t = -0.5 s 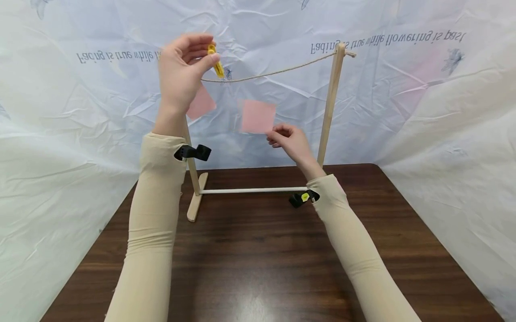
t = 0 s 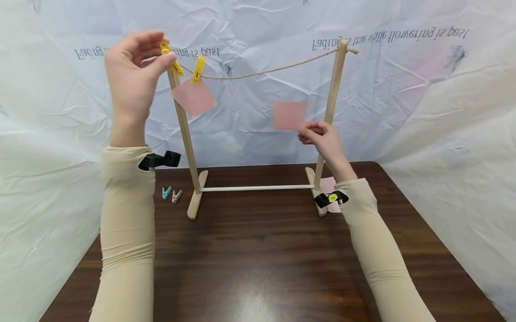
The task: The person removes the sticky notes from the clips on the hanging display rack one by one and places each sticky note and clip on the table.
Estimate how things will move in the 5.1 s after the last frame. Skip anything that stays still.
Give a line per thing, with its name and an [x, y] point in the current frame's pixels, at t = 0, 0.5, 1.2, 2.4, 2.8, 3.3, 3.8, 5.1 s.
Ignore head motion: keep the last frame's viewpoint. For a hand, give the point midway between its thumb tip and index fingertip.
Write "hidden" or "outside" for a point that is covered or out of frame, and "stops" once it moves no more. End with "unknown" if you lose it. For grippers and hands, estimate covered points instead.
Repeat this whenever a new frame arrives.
yellow clothespin: [173, 60] [128, 73] [128, 112] [132, 172] [140, 179] [152, 185] [151, 189] [149, 191]
pink sticky note: [289, 115] [312, 120] [340, 126] [357, 153] [355, 162] [349, 172] [347, 174] [349, 178]
left hand: [169, 42] [122, 55] [127, 99] [133, 167] [136, 181] [148, 190] [147, 197] [144, 196]
right hand: [302, 129] [330, 129] [362, 137] [374, 164] [371, 173] [367, 182] stops

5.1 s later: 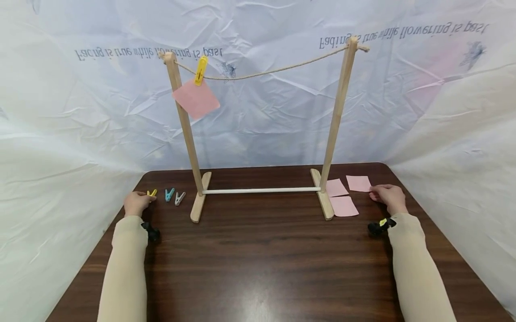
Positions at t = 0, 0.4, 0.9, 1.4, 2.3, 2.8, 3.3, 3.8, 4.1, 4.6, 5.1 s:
pink sticky note: [197, 98] [197, 98] [197, 98] [197, 98] [197, 98] [198, 100] [202, 100] [210, 98] stops
left hand: [147, 199] [139, 167] [143, 144] [159, 137] [164, 145] [166, 145] [173, 134] [185, 90] [193, 56] [201, 53] [198, 59]
right hand: [377, 188] [384, 171] [376, 142] [329, 119] [234, 107] [214, 106] [217, 102] [225, 96] stops

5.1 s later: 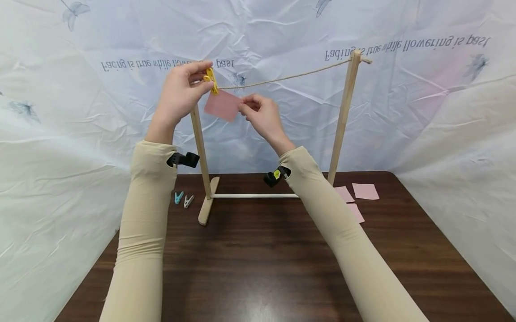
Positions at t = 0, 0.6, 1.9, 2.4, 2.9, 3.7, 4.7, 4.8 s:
yellow clothespin: [211, 80] [212, 75] [210, 67] [199, 70] [176, 77] [150, 105] [151, 168] [152, 175]
pink sticky note: [223, 105] [221, 103] [229, 108] [238, 110] [259, 111] [310, 116] [383, 156] [384, 163]
left hand: [212, 70] [213, 62] [209, 51] [196, 54] [171, 62] [147, 94] [151, 159] [153, 165]
right hand: [238, 102] [238, 102] [245, 107] [254, 111] [275, 112] [326, 119] [399, 165] [400, 171]

